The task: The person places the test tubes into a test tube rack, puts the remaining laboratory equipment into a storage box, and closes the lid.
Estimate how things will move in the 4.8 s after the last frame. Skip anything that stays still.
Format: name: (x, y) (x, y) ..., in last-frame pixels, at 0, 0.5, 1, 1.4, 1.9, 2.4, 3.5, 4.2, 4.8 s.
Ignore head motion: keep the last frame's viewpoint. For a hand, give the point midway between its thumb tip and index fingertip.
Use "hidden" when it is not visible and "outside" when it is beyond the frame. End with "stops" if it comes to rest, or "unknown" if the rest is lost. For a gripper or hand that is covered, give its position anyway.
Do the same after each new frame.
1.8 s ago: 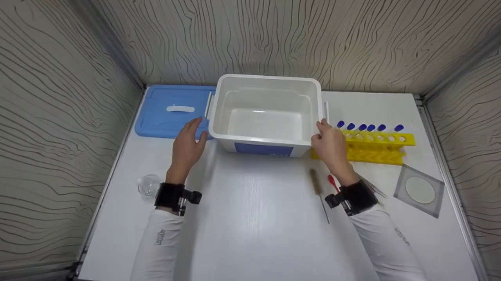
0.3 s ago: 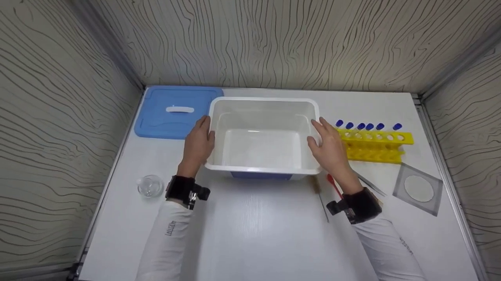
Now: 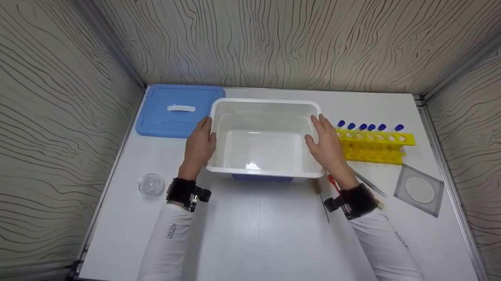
glass alcohol lamp with white cap: (151, 184) (151, 184) (151, 184) (151, 184) (151, 184) (156, 184) (155, 168) (173, 140) (214, 128)
left hand: (219, 131) (218, 132) (187, 136) (157, 153) (153, 170) (149, 177) (158, 166) (178, 135) (225, 126)

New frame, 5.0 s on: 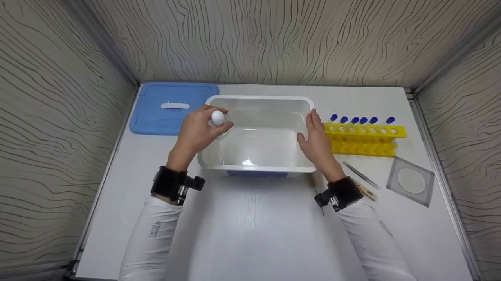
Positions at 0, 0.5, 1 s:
glass alcohol lamp with white cap: (221, 125) (228, 137) (228, 147)
left hand: (235, 126) (242, 143) (240, 156)

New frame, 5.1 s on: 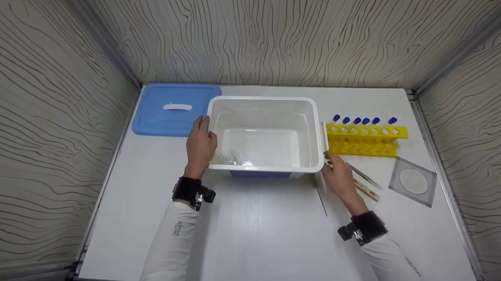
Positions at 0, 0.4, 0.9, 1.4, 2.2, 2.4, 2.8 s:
test tube brush with wire handle: (317, 187) (317, 187) (316, 184) (317, 185) (341, 164) (349, 156) (350, 139)
right hand: (329, 163) (321, 170) (313, 173) (318, 174) (340, 164) (348, 155) (347, 139)

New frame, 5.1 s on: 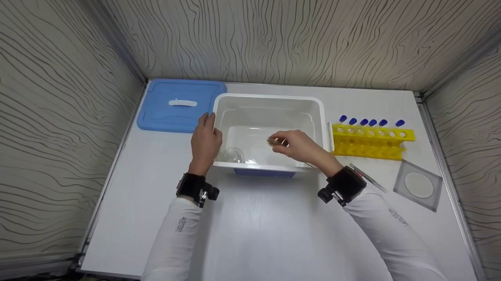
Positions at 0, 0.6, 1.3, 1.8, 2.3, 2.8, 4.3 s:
test tube brush with wire handle: (279, 143) (267, 156) (267, 151) stops
right hand: (277, 152) (268, 165) (274, 157) (292, 143) (329, 136) (343, 152) (343, 192)

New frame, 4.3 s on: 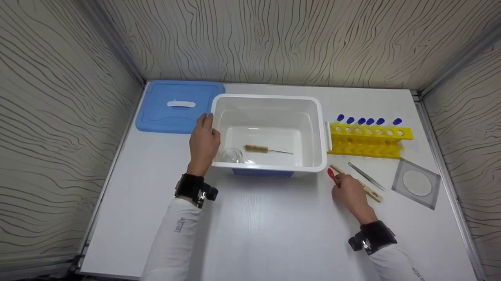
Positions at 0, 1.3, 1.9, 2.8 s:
red plastic spoon: (337, 181) (338, 172) (346, 155) (333, 125)
right hand: (342, 191) (343, 180) (350, 161) (338, 134)

